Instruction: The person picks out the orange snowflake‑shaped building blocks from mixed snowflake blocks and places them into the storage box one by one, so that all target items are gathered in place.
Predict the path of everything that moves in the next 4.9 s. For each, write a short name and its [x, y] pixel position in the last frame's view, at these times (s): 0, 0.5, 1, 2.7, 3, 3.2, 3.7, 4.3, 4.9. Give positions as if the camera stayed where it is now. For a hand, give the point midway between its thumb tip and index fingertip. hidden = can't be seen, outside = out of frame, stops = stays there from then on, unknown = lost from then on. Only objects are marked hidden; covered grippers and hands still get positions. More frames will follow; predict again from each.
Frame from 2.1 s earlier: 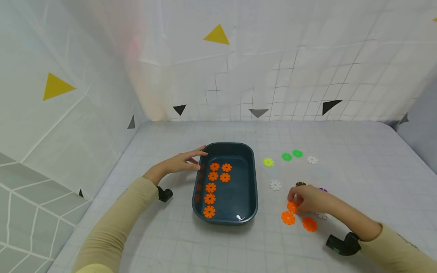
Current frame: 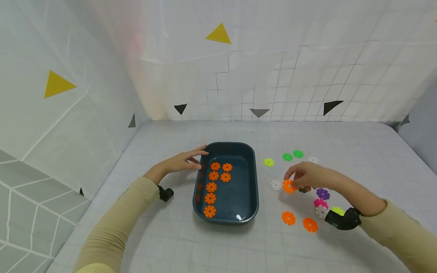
orange snowflake block: [290, 186] [285, 177] [277, 170] [237, 164] [231, 167] [229, 167] [223, 170] [221, 174] [220, 178]
right hand: [292, 185] [288, 176] [280, 168] [241, 162] [235, 165] [232, 165] [227, 167] [225, 170] [224, 174]

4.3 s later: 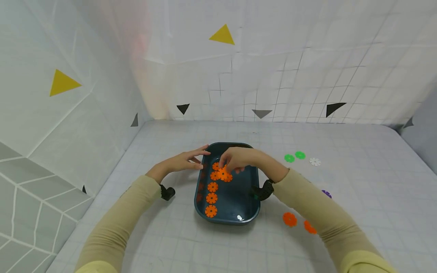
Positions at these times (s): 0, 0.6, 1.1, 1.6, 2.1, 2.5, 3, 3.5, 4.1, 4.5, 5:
orange snowflake block: [223, 174] [221, 177] [221, 182] [224, 185] [226, 189] stops
right hand: [227, 170] [226, 174] [225, 178] [229, 182] [231, 184] [231, 182] [233, 174] [239, 169] [256, 166] [270, 171] [279, 179]

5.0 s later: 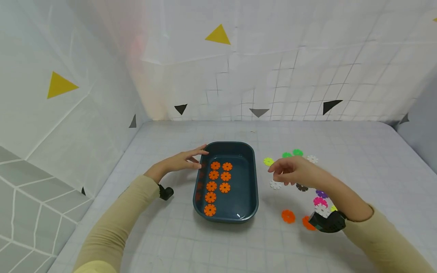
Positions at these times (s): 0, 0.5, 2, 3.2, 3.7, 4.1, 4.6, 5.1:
orange snowflake block: [288, 216] [288, 216] [289, 217] [289, 212] [276, 189] [258, 179] [240, 173] [231, 178]
left hand: [210, 160] [210, 160] [211, 162] [207, 185] stops
right hand: [276, 177] [285, 191] [291, 217] [294, 211] [279, 189] [263, 177] [246, 171] [236, 175]

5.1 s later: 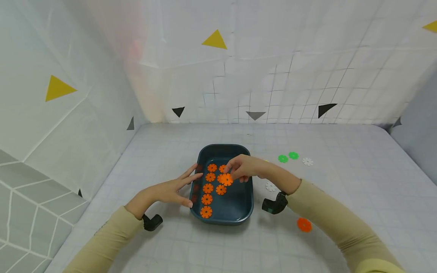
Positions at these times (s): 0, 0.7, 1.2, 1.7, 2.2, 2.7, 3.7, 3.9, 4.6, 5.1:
orange snowflake block: [227, 180] [222, 184] [220, 183] [216, 185] [219, 192] [219, 196] [219, 202] stops
right hand: [232, 177] [226, 183] [224, 180] [221, 181] [223, 188] [223, 192] [223, 195] [222, 191] [249, 176] [284, 191]

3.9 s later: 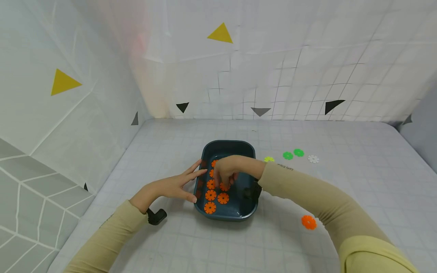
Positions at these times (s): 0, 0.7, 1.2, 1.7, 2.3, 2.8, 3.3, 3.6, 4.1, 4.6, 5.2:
orange snowflake block: [309, 222] [309, 222] [309, 222] [309, 222] [306, 222] [307, 223] [303, 222] [297, 210] [286, 191] [271, 175] [254, 164]
right hand: [226, 188] [254, 173] [290, 189] [311, 218] [312, 225] [312, 223] [309, 221] [302, 208] [290, 189] [276, 173] [259, 162]

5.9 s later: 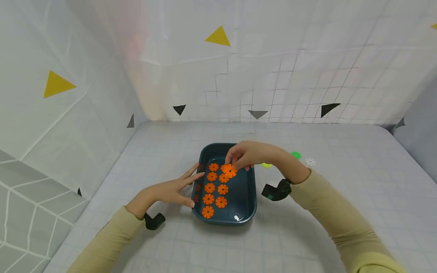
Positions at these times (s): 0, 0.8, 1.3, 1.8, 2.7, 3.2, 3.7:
orange snowflake block: [230, 171] [217, 179] [218, 190] [219, 202] [221, 215] stops
right hand: [235, 167] [221, 176] [222, 187] [223, 197] [224, 206] [226, 192] unknown

